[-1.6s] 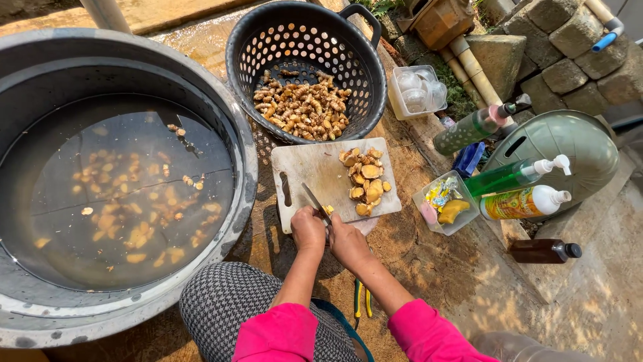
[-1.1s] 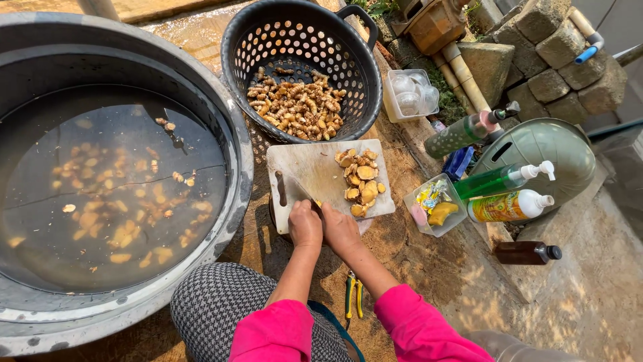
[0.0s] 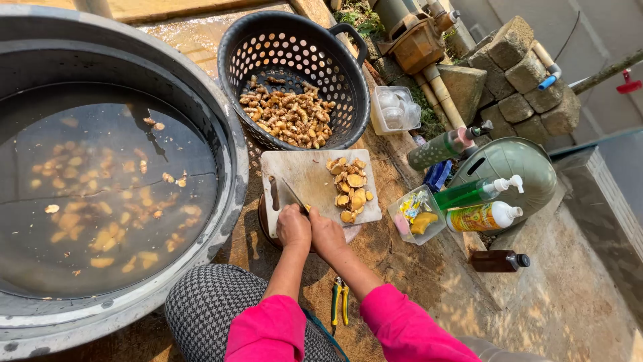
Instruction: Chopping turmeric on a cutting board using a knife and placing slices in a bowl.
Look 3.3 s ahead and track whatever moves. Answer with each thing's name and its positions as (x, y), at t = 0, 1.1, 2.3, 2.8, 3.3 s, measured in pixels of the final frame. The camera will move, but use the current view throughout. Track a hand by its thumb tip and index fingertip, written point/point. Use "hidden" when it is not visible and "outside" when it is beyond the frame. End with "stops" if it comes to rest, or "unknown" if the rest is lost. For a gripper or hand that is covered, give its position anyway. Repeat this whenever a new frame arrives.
cleaver with wooden handle: (298, 201) (286, 190) (240, 199) outside (349, 227)
turmeric piece: (305, 208) hidden (225, 195) hidden hidden
left hand: (299, 213)/(300, 212) (287, 208)/(286, 207) (215, 197)/(210, 187) outside unknown
right hand: (310, 223)/(314, 215) (295, 208)/(302, 205) (245, 216)/(243, 218) outside (342, 240)/(344, 238)

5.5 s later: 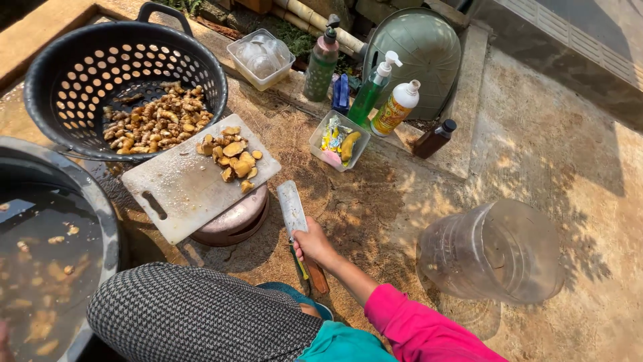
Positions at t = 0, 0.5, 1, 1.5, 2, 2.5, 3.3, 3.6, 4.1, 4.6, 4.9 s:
cleaver with wooden handle: (294, 219) (284, 205) (302, 201) (325, 192) (314, 190) (204, 210) (178, 206) (190, 216) (175, 199) (189, 212) (182, 197)
right hand: (293, 231)/(293, 224) (282, 226)/(286, 222) (299, 214)/(301, 210) (320, 209)/(323, 207) (310, 203)/(313, 202) (229, 222)/(231, 217) (208, 215)/(200, 207) (220, 226)/(217, 222) (196, 211)/(198, 205) (216, 228)/(210, 218) (198, 211)/(201, 204)

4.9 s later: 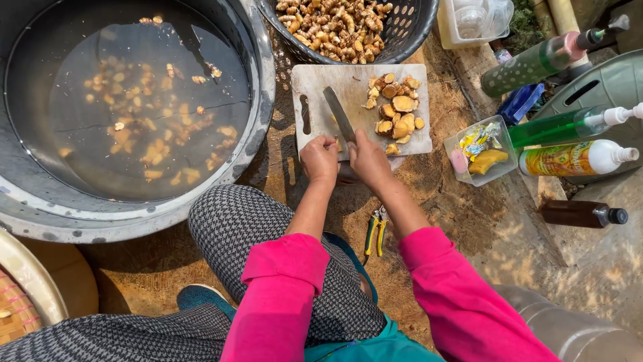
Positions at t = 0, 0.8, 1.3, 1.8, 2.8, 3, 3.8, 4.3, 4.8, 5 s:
cleaver with wooden handle: (343, 121) (344, 122) (357, 128) (358, 139) (177, 184) outside (460, 180) (445, 189) (371, 155) (352, 150)
turmeric piece: (337, 142) (340, 131) (338, 129) (329, 120) (154, 173) outside hidden hidden hidden hidden
small turmeric piece: (392, 149) (392, 149) (392, 149) (392, 149) (392, 149) (392, 149) (392, 149) (363, 145) (334, 140) (329, 142)
left hand: (333, 144)/(333, 142) (333, 142)/(333, 141) (337, 137)/(335, 132) (342, 135)/(343, 125) (178, 162)/(133, 148) outside (303, 185)/(301, 179) (394, 160)/(399, 154) (344, 146)/(342, 141) (339, 146)/(339, 143)
right hand: (347, 144)/(353, 139) (348, 146)/(357, 142) (362, 153)/(370, 151) (364, 163)/(372, 161) (191, 217)/(191, 201) outside (445, 192)/(447, 187) (433, 201)/(435, 200) (375, 179)/(384, 181) (368, 182)/(372, 176)

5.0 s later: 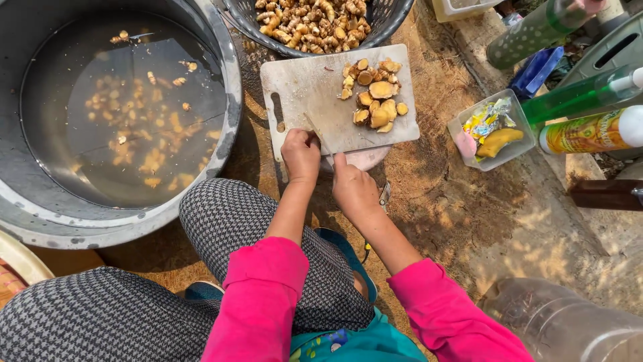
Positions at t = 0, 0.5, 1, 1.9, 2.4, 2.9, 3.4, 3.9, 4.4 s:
cleaver with wooden handle: (321, 140) (323, 133) (317, 125) (311, 136) (315, 135) (309, 120) (329, 127) (317, 125) (319, 121)
small turmeric piece: (311, 136) (315, 139) (320, 135) (323, 135) (327, 131) (325, 123) (321, 131) (334, 126) (337, 119)
left hand: (313, 138)/(313, 135) (315, 139)/(312, 138) (314, 138)/(312, 136) (316, 141)/(315, 139) (317, 140)/(315, 140) (315, 140)/(315, 140) (315, 138)/(309, 117) (313, 139)/(313, 136) (317, 138)/(316, 135)
right hand: (340, 170)/(343, 164) (332, 157)/(340, 154) (330, 148)/(336, 145) (332, 165)/(335, 158) (336, 159)/(339, 156) (324, 144)/(328, 137) (333, 149)/(340, 145) (331, 150)/(335, 145) (328, 145)/(335, 141)

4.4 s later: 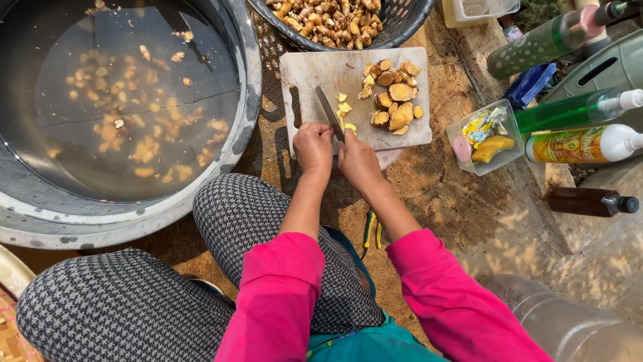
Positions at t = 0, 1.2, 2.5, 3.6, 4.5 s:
cleaver with wooden handle: (333, 119) (330, 122) (329, 138) (142, 291) (395, 126)
small turmeric piece: (344, 117) (344, 117) (320, 124) (136, 304) hidden
left hand: (328, 135)/(326, 133) (324, 135)/(324, 134) (275, 110)/(265, 83) (136, 315)/(57, 296) (156, 112)/(155, 105)
right hand: (340, 144)/(347, 140) (337, 146)/(344, 142) (336, 156)/(334, 156) (188, 321)/(181, 291) (387, 148)/(395, 137)

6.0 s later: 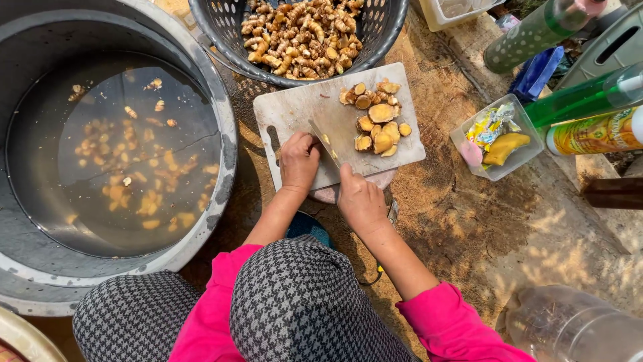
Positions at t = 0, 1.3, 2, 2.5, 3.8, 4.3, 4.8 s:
cleaver with wooden handle: (329, 149) (325, 144) (323, 137) (314, 130) outside outside (350, 77)
turmeric piece: (325, 142) (328, 140) (330, 133) (327, 131) outside hidden hidden
left hand: (315, 146)/(314, 144) (315, 149)/(314, 148) (316, 147)/(316, 145) (315, 146)/(314, 143) outside outside unknown
right hand: (349, 182)/(351, 177) (343, 169)/(347, 165) (335, 162)/(343, 160) (332, 160)/(337, 157) outside/(14, 292) outside (353, 100)/(358, 84)

